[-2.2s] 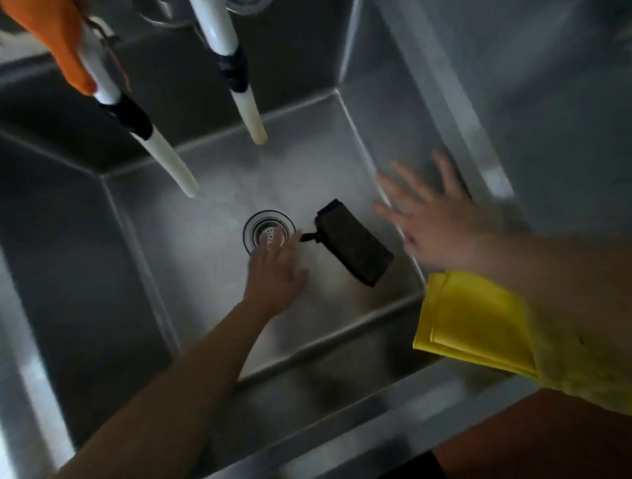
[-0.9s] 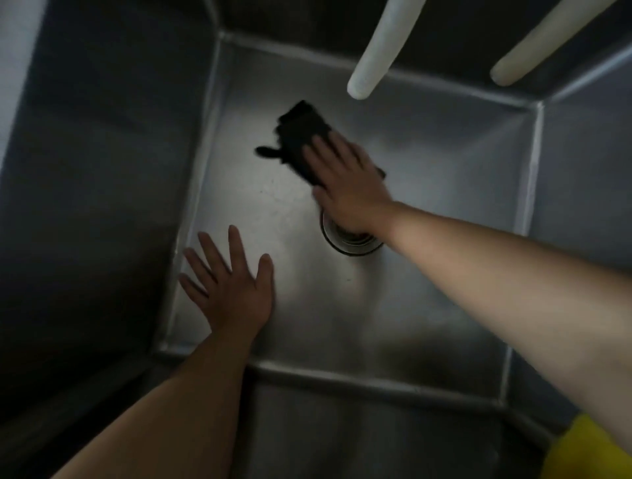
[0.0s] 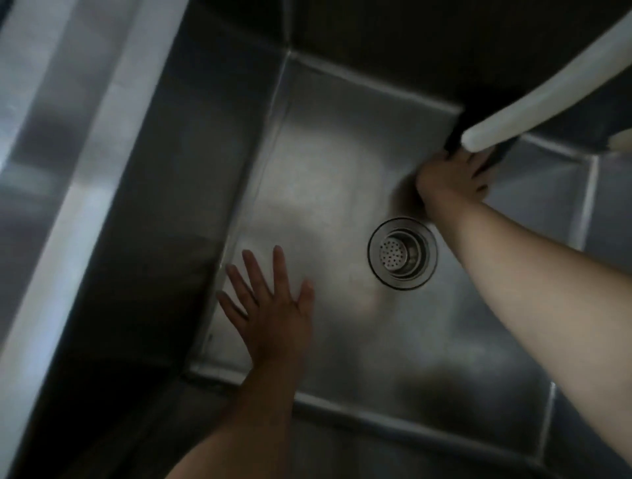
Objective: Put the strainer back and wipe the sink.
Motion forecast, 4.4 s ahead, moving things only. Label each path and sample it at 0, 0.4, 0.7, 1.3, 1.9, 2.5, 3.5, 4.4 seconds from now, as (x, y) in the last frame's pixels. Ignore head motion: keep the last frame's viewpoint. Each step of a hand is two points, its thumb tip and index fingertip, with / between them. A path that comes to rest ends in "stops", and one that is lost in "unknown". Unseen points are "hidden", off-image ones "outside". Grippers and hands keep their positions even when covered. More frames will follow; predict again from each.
dark gray rag: (481, 133) (310, 89) (275, 173) (225, 367) (420, 427) (450, 267) outside hidden
left hand: (308, 285)/(273, 251) (306, 284)/(273, 252) (300, 313)/(279, 275) outside outside/(153, 455) outside/(166, 461) outside unknown
right hand: (449, 156)/(485, 140) (286, 118)/(295, 77) (275, 211)/(264, 173) (271, 387)/(223, 373) (462, 437)/(410, 420) (448, 294)/(442, 268) outside unknown

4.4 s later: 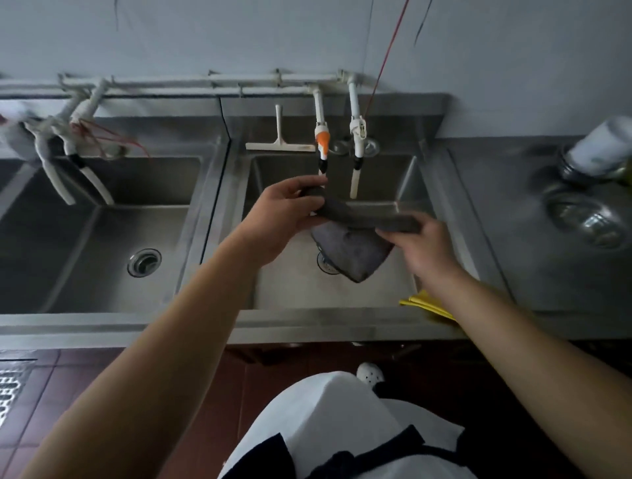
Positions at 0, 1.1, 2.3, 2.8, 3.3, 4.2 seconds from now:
dark gray rag: (355, 235) (331, 333) (173, 355) (208, 319) (365, 315) (303, 326)
left hand: (320, 208)/(326, 187) (307, 337)/(309, 322) (134, 392)/(127, 347) (219, 337)/(205, 312) (380, 340)/(366, 308) (278, 334)/(286, 320)
right hand: (376, 229)/(382, 222) (353, 323)/(346, 318) (217, 347)/(200, 318) (236, 349)/(225, 317) (395, 345)/(380, 314) (321, 343)/(318, 313)

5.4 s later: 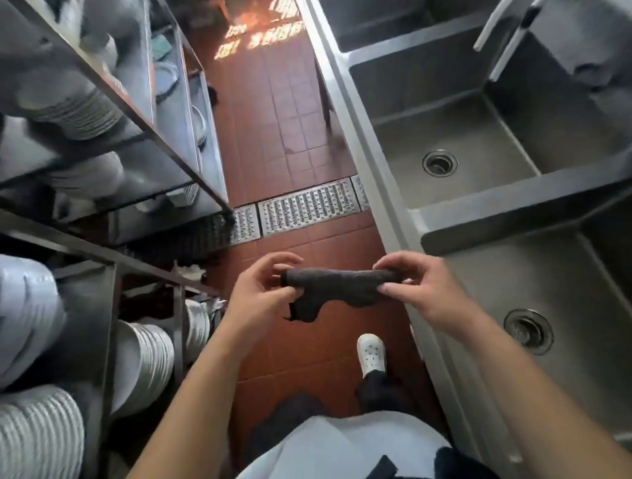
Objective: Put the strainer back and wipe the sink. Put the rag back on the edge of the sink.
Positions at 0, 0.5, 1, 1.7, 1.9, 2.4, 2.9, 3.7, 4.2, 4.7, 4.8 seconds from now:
dark gray rag: (338, 289) (293, 137) outside outside outside outside outside hidden hidden hidden hidden
left hand: (298, 295)/(302, 265) (264, 138)/(266, 113) outside outside outside outside outside (271, 23)/(299, 27) (291, 130)/(321, 150) (306, 310)/(345, 355) (315, 399)/(365, 456)
right hand: (381, 291)/(375, 275) (332, 121)/(323, 107) outside outside outside outside outside (265, 41)/(272, 61) (259, 137)/(258, 164) (247, 299)/(235, 341) (241, 393)/(232, 444)

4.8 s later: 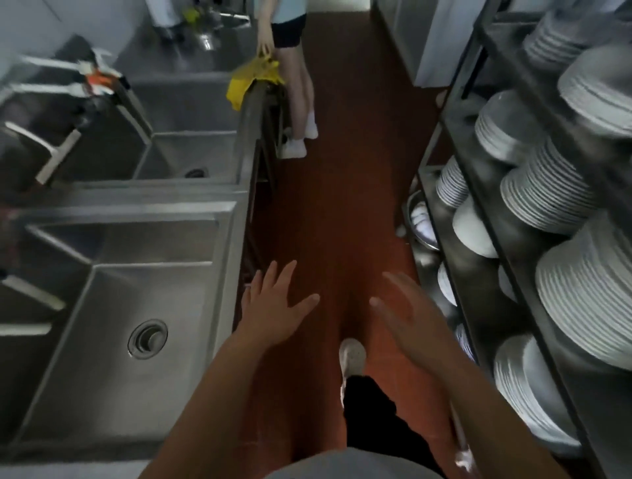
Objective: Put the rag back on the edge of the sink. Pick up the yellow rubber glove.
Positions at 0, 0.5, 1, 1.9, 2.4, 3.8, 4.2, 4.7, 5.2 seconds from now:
yellow rubber gloves with yellow mesh cloth: (254, 76) (254, 76) (254, 76) (256, 80) (257, 81) (286, 308) outside outside hidden
left hand: (317, 289)/(291, 255) (282, 148)/(258, 137) (262, 80)/(246, 79) (262, 67)/(264, 66) (257, 68)/(254, 70) (323, 310)/(322, 339) outside outside unknown
right hand: (371, 297)/(381, 270) (323, 112)/(325, 108) (288, 54)/(288, 50) (255, 63)/(250, 69) (262, 68)/(260, 65) (259, 289)/(255, 314) outside unknown

